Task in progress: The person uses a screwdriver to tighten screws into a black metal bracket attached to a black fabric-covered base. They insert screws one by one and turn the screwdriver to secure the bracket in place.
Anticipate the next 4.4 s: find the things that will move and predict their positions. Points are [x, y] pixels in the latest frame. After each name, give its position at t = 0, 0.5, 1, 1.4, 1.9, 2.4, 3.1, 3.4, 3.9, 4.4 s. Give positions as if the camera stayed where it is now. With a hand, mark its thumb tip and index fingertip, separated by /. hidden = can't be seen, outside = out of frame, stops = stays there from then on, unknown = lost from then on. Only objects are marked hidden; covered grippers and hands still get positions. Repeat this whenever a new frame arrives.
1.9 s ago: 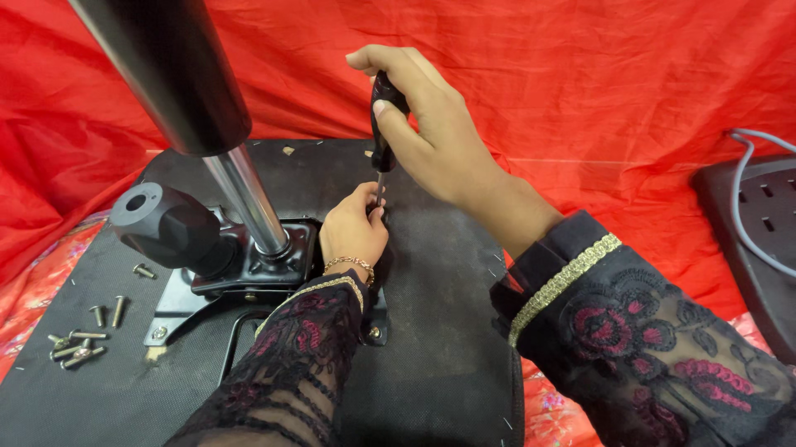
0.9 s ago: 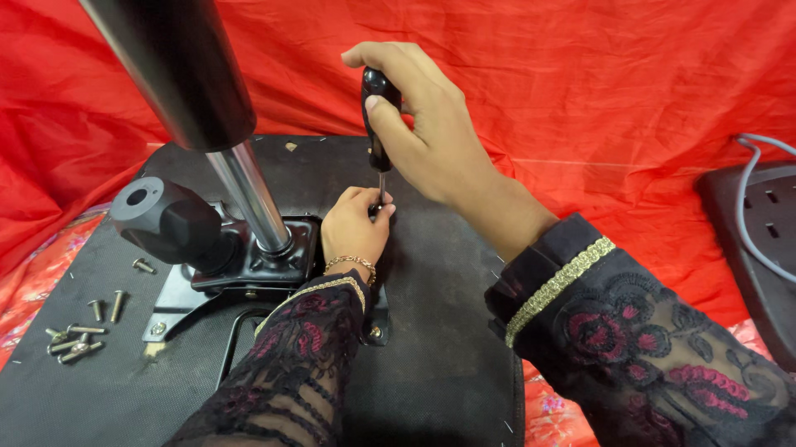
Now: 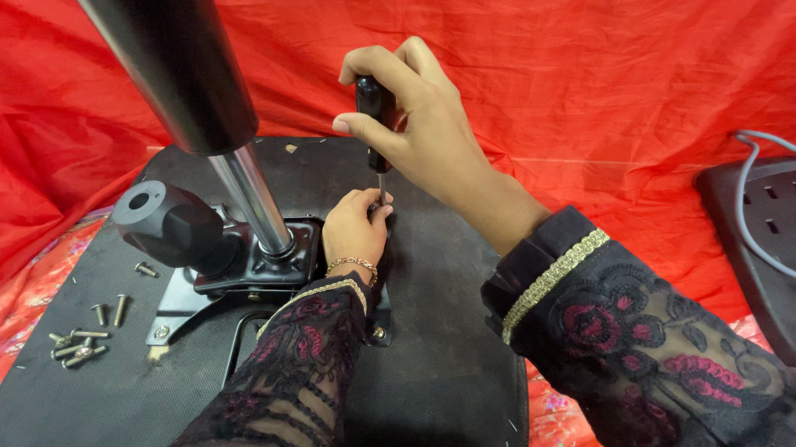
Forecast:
left hand: [389, 206]/[386, 198] [385, 207]/[382, 195] [388, 203]/[385, 196] [405, 169]/[349, 127] [396, 133]/[380, 119] [382, 117]/[373, 105] [379, 131]/[363, 92] [384, 129]/[364, 104] [383, 140]/[366, 113] [372, 148]/[365, 105]
right hand: [340, 124]/[346, 77] [341, 117]/[349, 68] [331, 112]/[328, 61] [315, 121]/[377, 76] [369, 106]/[348, 53] [363, 101]/[357, 58] [369, 112]/[361, 65] [334, 117]/[382, 75] [336, 121]/[386, 89] [364, 135]/[382, 86]

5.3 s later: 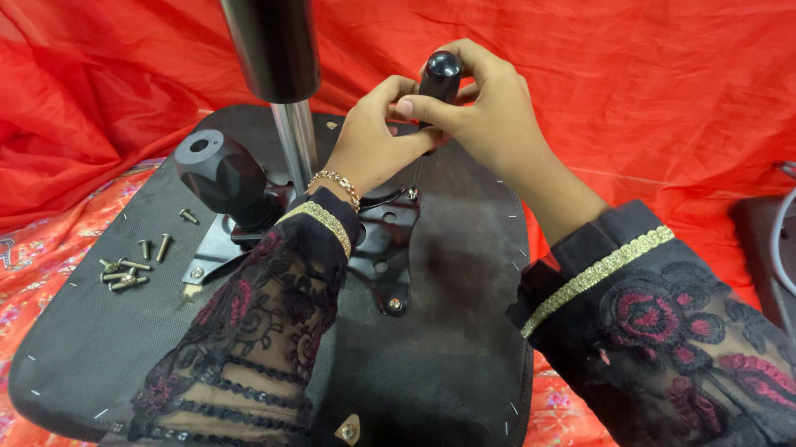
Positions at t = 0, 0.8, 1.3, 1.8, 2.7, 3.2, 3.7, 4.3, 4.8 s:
black-handled screwdriver: [432, 114] [418, 107] [426, 109] [425, 108] [429, 107] [434, 103] [433, 103] [419, 101] [413, 105]
left hand: [442, 133]/[425, 102] [427, 125]/[404, 85] [438, 125]/[413, 89] [435, 126]/[412, 90] [432, 124]/[418, 80] [428, 126]/[414, 99] [426, 126]/[414, 94] [423, 123]/[403, 102] [418, 125]/[397, 103]
right hand: [408, 109]/[433, 77] [423, 113]/[432, 69] [411, 107]/[438, 79] [411, 112]/[438, 77] [421, 112]/[427, 75] [416, 118]/[426, 86] [418, 120]/[423, 90] [421, 115]/[423, 82] [421, 116]/[417, 86]

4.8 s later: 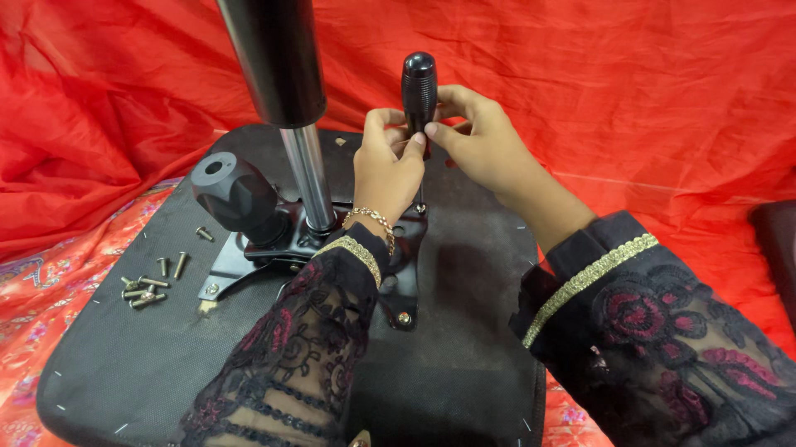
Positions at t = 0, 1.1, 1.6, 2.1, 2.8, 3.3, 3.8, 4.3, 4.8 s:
left hand: [425, 136]/[404, 116] [433, 145]/[415, 124] [438, 147]/[419, 124] [433, 149]/[416, 128] [431, 152]/[418, 131] [430, 149]/[419, 133] [426, 152]/[419, 137] [430, 148]/[415, 134] [432, 148]/[412, 135]
right hand: [427, 129]/[423, 99] [415, 140]/[432, 117] [413, 138]/[434, 117] [414, 143]/[436, 126] [411, 152]/[427, 126] [406, 144]/[425, 115] [405, 146]/[424, 118] [405, 146]/[434, 120] [404, 141]/[444, 116]

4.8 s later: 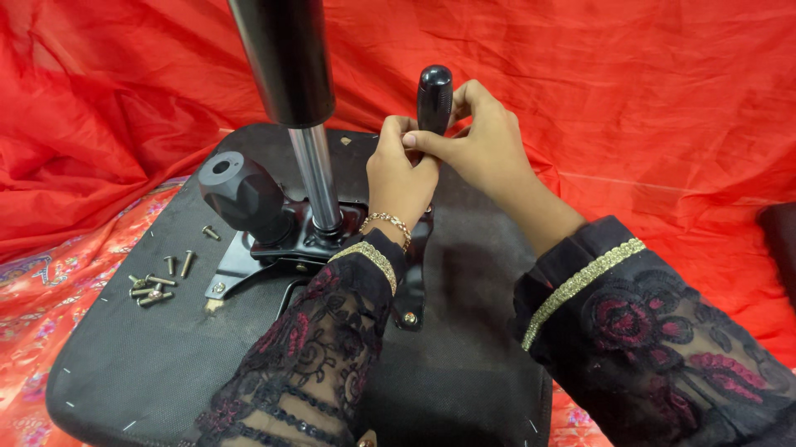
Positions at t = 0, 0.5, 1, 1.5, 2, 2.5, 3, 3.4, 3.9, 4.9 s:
right hand: [408, 138]/[449, 113] [420, 144]/[444, 114] [417, 140]/[435, 106] [417, 134]/[435, 104] [417, 144]/[448, 108] [411, 138]/[421, 104] [407, 127]/[417, 80] [411, 132]/[421, 92] [412, 142]/[426, 102] [413, 151]/[435, 122]

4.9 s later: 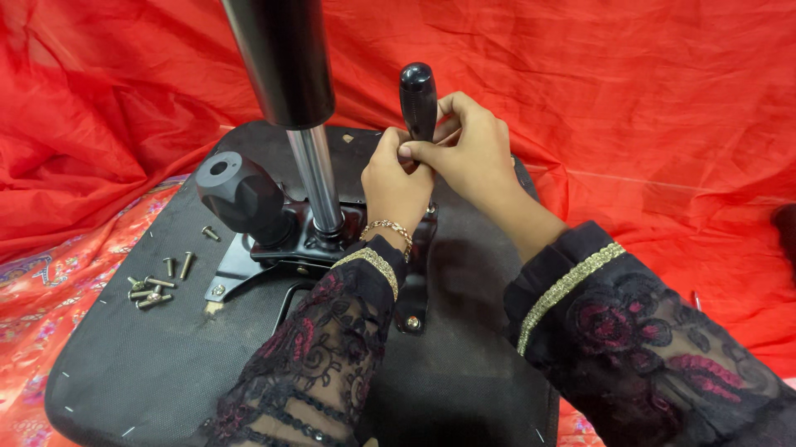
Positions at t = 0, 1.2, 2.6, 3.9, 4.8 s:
black-handled screwdriver: [420, 124] [435, 117] [442, 113] [432, 115] [434, 117]
left hand: [429, 153]/[413, 148] [440, 150]/[425, 134] [446, 147]/[438, 130] [440, 143]/[428, 128] [446, 147]/[427, 132]
right hand: [412, 152]/[434, 124] [418, 146]/[446, 133] [421, 141]/[456, 135] [421, 143]/[439, 111] [421, 144]/[439, 124]

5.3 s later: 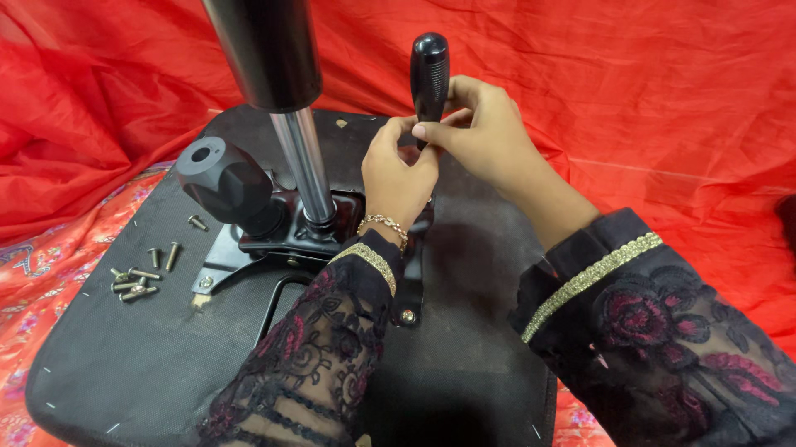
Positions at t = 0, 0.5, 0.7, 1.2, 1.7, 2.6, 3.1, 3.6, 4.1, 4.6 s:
black-handled screwdriver: [429, 106] [432, 110] [438, 109] [446, 107] [448, 108] [453, 102] [483, 116] [468, 134] [247, 177] [101, 221]
small metal screw: hidden [427, 200] [427, 201] [424, 201] [427, 201] [426, 199] [408, 194] [408, 194] hidden hidden
left hand: [435, 142]/[422, 128] [435, 140]/[423, 130] [441, 140]/[435, 127] [437, 144]/[435, 119] [418, 205]/[424, 193] [417, 206]/[427, 198] [413, 209]/[419, 185] [221, 187]/[222, 179] [168, 295]/[153, 277] [141, 311]/[126, 303]
right hand: [418, 131]/[427, 109] [424, 134]/[422, 105] [427, 135]/[435, 115] [436, 129]/[429, 85] [428, 139]/[448, 101] [448, 128]/[447, 100] [452, 130]/[478, 108] [438, 136]/[461, 127] [218, 216]/[235, 173] [73, 251]/[99, 217]

